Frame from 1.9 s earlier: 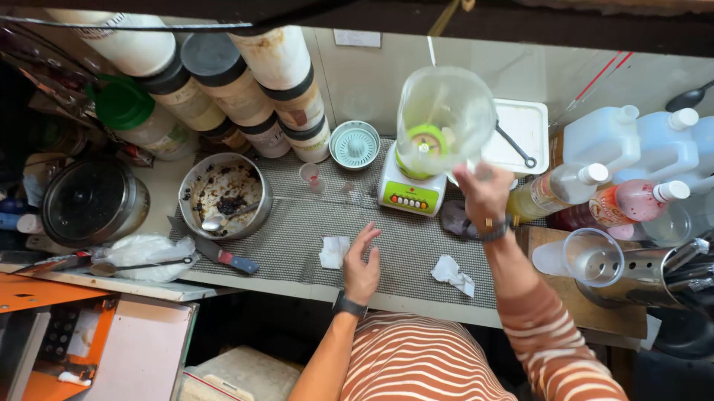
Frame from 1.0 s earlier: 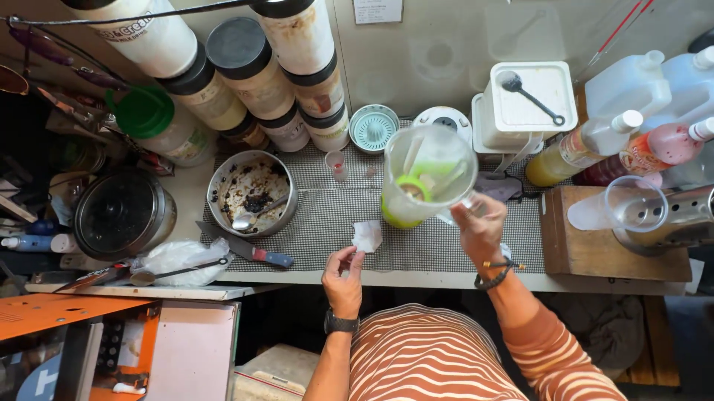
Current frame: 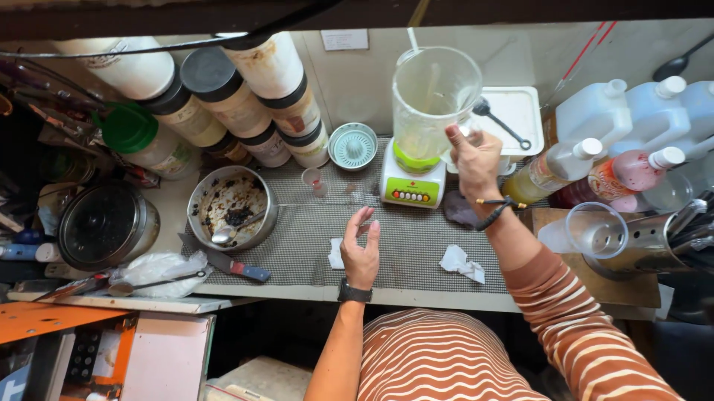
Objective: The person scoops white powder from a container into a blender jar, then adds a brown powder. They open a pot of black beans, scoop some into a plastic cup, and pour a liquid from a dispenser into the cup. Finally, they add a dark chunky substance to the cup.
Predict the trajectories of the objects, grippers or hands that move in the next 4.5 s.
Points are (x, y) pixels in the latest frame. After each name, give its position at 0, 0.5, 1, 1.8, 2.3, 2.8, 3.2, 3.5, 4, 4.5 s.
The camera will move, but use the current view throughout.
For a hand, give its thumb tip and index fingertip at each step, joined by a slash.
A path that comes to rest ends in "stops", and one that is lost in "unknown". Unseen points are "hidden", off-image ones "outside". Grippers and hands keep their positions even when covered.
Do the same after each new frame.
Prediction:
white square powder container: (504, 131) (504, 131) (496, 150) (403, 258) (385, 253) (377, 237) (388, 229) (391, 214) (384, 166) (380, 161)
white ribbed square lid: (508, 120) (508, 120) (502, 134) (403, 254) (451, 238) (477, 240) stops
black long-handled spoon: (500, 123) (503, 110) (500, 127) (444, 242) (519, 234) (411, 235) (396, 217) (416, 203) (422, 113) (427, 115)
left hand: (377, 222)/(367, 207) (491, 188)/(482, 167) (503, 164)/(499, 180) (386, 273)/(381, 290) (362, 266)/(364, 289) (355, 246)/(351, 270) (370, 235)/(363, 261) (357, 218)/(366, 240) (345, 164)/(358, 188) (335, 163)/(352, 190)
right hand: (453, 128)/(461, 145) (505, 123)/(505, 115) (518, 141)/(522, 139) (436, 255)/(457, 259) (495, 240)/(499, 251) (428, 243)/(423, 227) (417, 225)/(410, 222) (433, 201)/(426, 204) (466, 118)/(444, 113) (462, 122)/(444, 119)

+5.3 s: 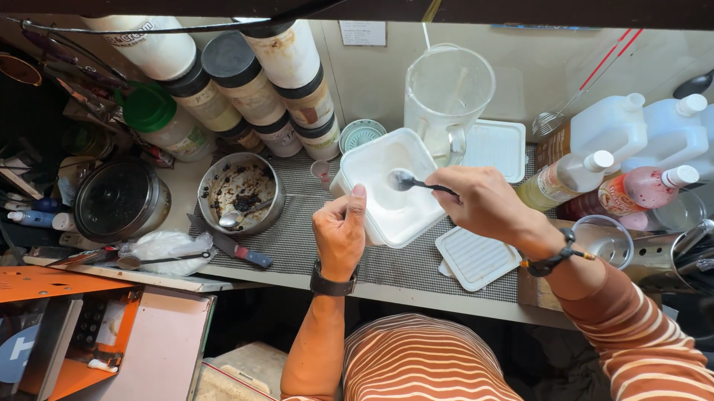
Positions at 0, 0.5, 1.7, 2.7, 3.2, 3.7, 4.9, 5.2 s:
white square powder container: (392, 187) (387, 199) (405, 246) (403, 244) (402, 245) (449, 250) (506, 148) (506, 148)
white ribbed square lid: (477, 254) (477, 254) (465, 249) (487, 253) (402, 243) (451, 246) (511, 137) (511, 137)
black long-handled spoon: (421, 184) (447, 137) (460, 216) (542, 241) (444, 225) (504, 236) (515, 141) (515, 141)
left hand: (361, 191)/(368, 210) (346, 209)/(359, 235) (383, 247)/(379, 239) (383, 248)/(377, 236) (370, 235)/(369, 233) (424, 242)/(414, 247) (356, 229)/(350, 212) (264, 166)/(234, 151)
right hand: (436, 194)/(430, 182) (472, 148)/(463, 152) (488, 224)/(479, 213) (525, 245)/(532, 239) (433, 238)/(434, 244) (489, 245)/(484, 246) (515, 156)/(539, 136) (487, 186)/(500, 173)

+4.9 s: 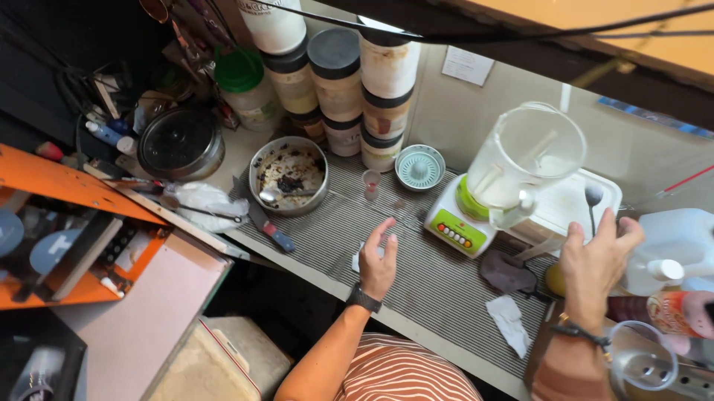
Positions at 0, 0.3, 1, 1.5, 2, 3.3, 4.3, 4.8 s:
black long-handled spoon: (592, 209) (592, 209) (592, 209) (592, 209) (592, 209) (602, 194) (589, 142) (595, 145)
labelled plastic jar of beige powder: (337, 87) (337, 87) (337, 87) (341, 95) (337, 196) (419, 191) (452, 138) (478, 151)
dark round screw lid: (335, 52) (335, 52) (335, 52) (327, 52) (368, 176) (484, 280) stops
left hand: (394, 238)/(393, 220) (332, 149)/(310, 126) (329, 159)/(331, 152) (288, 216)/(290, 200) (298, 197)/(282, 162) (385, 153)/(415, 144) (415, 102)/(438, 105) (443, 102)/(450, 103)
right hand: (574, 225)/(606, 214) (535, 244)/(554, 236) (372, 211)/(382, 197) (304, 65)/(307, 13) (346, 167)/(364, 145) (612, 215)/(616, 217) (629, 155)/(621, 138) (543, 163)/(529, 157)

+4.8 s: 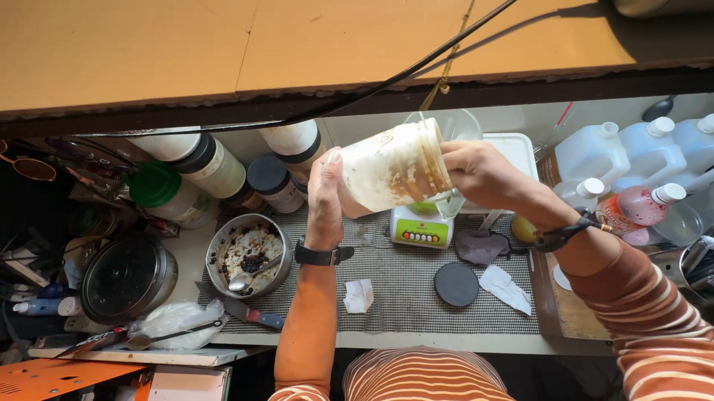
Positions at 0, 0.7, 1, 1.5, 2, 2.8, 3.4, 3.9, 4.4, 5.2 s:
black long-handled spoon: (473, 132) (481, 131) (490, 169) (484, 180) stops
labelled plastic jar of beige powder: (390, 169) (355, 203) (353, 249) (344, 296) (294, 285) (277, 243) (246, 162) stops
dark round screw lid: (456, 284) (456, 284) (456, 284) (396, 278) (312, 264) (278, 228) (222, 138) stops
stained plastic jar of white powder: (288, 137) (288, 137) (288, 137) (288, 137) (288, 137) (288, 137) (288, 137) (371, 209) (384, 290) (351, 293)
dark round screw lid: hidden hidden hidden hidden hidden hidden hidden (397, 202) (418, 289) (407, 262)
left hand: (331, 159)/(341, 150) (301, 211)/(333, 195) (304, 253)/(331, 236) (294, 296)/(319, 284) (263, 307)/(226, 287) (286, 263)/(232, 238) (284, 146)/(224, 138) (385, 227)/(353, 188) (361, 294)/(352, 268) (313, 274)/(339, 270)
right hand: (440, 171)/(426, 171) (509, 146)/(500, 133) (501, 198)/(504, 179) (400, 305)/(402, 255) (318, 251)/(307, 241) (275, 245)/(284, 199) (332, 234)/(326, 217) (368, 237)/(396, 162) (413, 269)/(406, 261) (391, 299)/(387, 271)

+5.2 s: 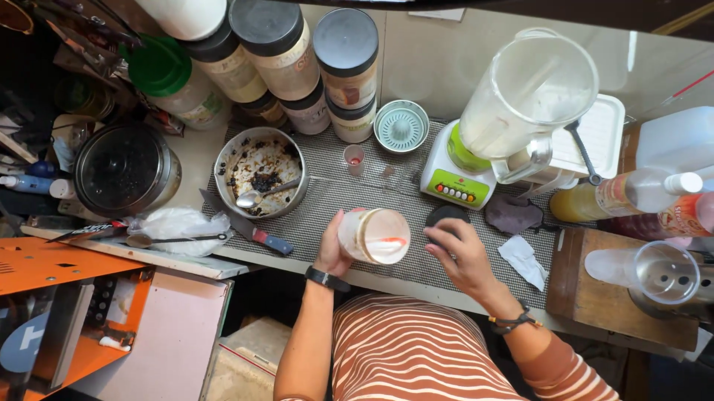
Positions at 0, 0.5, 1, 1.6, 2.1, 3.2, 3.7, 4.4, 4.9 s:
stained plastic jar of white powder: (373, 236) (388, 228) (388, 227) (392, 217) (409, 208) (404, 207) (406, 207) (361, 231) (345, 231)
dark round screw lid: (447, 219) (453, 222) (453, 222) (453, 222) (453, 222) (453, 222) (453, 222) (403, 229) (346, 224)
orange measuring spoon: (388, 242) (414, 224) (416, 227) (444, 211) (601, 95) (565, 116) (433, 204) (433, 204) hidden
left hand: (340, 210)/(366, 211) (352, 203)/(376, 204) (350, 200)/(376, 202) (350, 197)/(385, 199) (368, 195)/(407, 192) (360, 197)/(398, 192) (362, 197)/(400, 192) (311, 226)/(341, 216) (293, 226)/(316, 217)
right hand: (425, 254)/(428, 225) (427, 235)/(433, 229) (444, 243)/(435, 232) (483, 220)/(477, 218) (636, 137)/(639, 129) (595, 155)/(597, 142) (491, 205)/(492, 182) (396, 251)/(410, 216) (349, 248)/(341, 197)

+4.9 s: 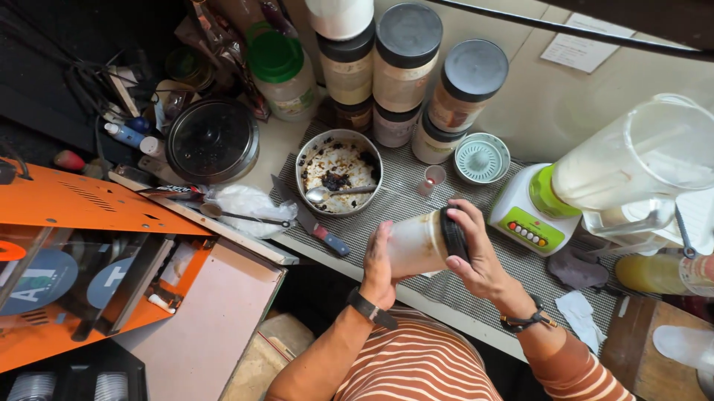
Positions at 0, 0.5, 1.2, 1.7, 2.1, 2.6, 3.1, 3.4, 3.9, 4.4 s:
stained plastic jar of white powder: (419, 244) (424, 225) (502, 43) (450, 59) hidden hidden hidden hidden hidden hidden
dark round screw lid: (454, 237) (458, 213) outside hidden hidden hidden hidden hidden hidden hidden
metal pot with dark chunks and a spoon: (338, 173) (338, 173) (347, 170) (334, 238) (279, 398) outside outside outside outside hidden
left hand: (380, 227)/(396, 224) (405, 269)/(387, 220) (345, 203)/(350, 215) (325, 281)/(332, 285) outside outside outside outside outside outside
right hand: (449, 261)/(449, 211) (462, 202)/(447, 181) (503, 47)/outside (417, 242)/(399, 206) (324, 358)/(309, 336) outside outside outside outside outside

